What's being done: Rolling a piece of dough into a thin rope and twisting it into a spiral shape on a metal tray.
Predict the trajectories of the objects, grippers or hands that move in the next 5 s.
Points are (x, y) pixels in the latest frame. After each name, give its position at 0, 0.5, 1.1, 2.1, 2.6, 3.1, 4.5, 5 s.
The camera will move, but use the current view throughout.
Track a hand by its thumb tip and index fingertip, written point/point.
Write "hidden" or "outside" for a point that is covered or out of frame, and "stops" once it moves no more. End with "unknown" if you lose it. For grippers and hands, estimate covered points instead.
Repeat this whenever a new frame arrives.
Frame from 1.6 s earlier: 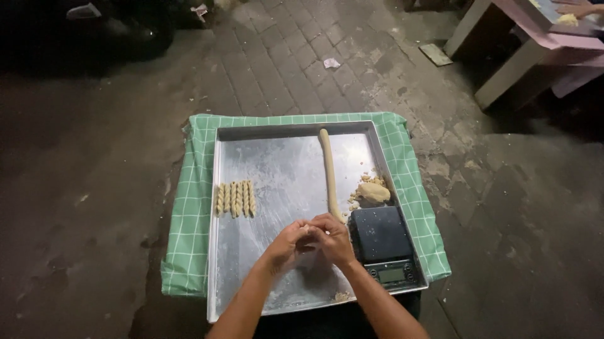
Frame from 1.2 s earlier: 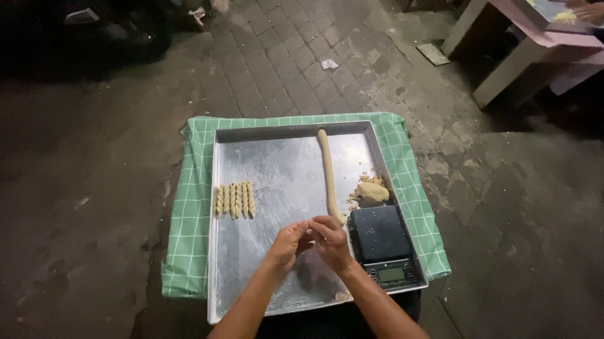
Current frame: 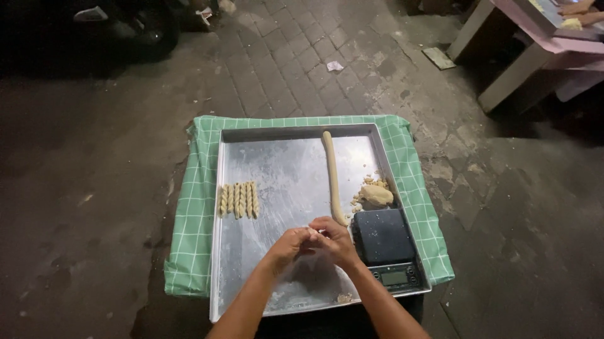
small piece of dough: (312, 232) (313, 228) (310, 227) (312, 226) (311, 231) (314, 223) (315, 210) (315, 209)
left hand: (309, 230)/(319, 236) (309, 225)/(321, 229) (308, 224)/(321, 227) (308, 223)/(322, 227) (309, 231)/(319, 236) (313, 222)/(321, 222) (312, 209)/(324, 215) (313, 207)/(325, 205)
right hand: (314, 235)/(312, 226) (317, 232)/(316, 225) (313, 234)/(314, 224) (316, 233)/(316, 224) (316, 236)/(315, 228) (321, 228)/(321, 220) (313, 216)/(317, 208) (321, 214)/(322, 206)

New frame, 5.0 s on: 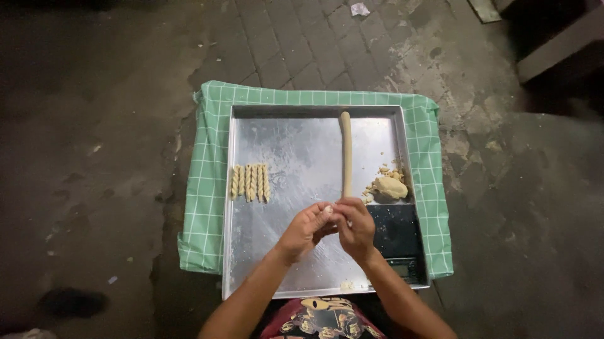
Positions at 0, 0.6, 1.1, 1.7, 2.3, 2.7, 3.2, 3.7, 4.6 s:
left hand: (326, 211)/(338, 208) (331, 211)/(342, 207) (322, 212)/(334, 220) (325, 214)/(342, 219) (324, 213)/(339, 208) (322, 216)/(322, 189) (326, 214)/(319, 171) (347, 247)/(329, 190) (346, 230)/(329, 176)
right hand: (333, 216)/(335, 209) (329, 214)/(332, 207) (326, 216)/(330, 214) (332, 218)/(333, 213) (325, 221)/(328, 216) (324, 209)/(327, 174) (357, 245)/(339, 188) (362, 223)/(357, 172) (372, 250)/(352, 190)

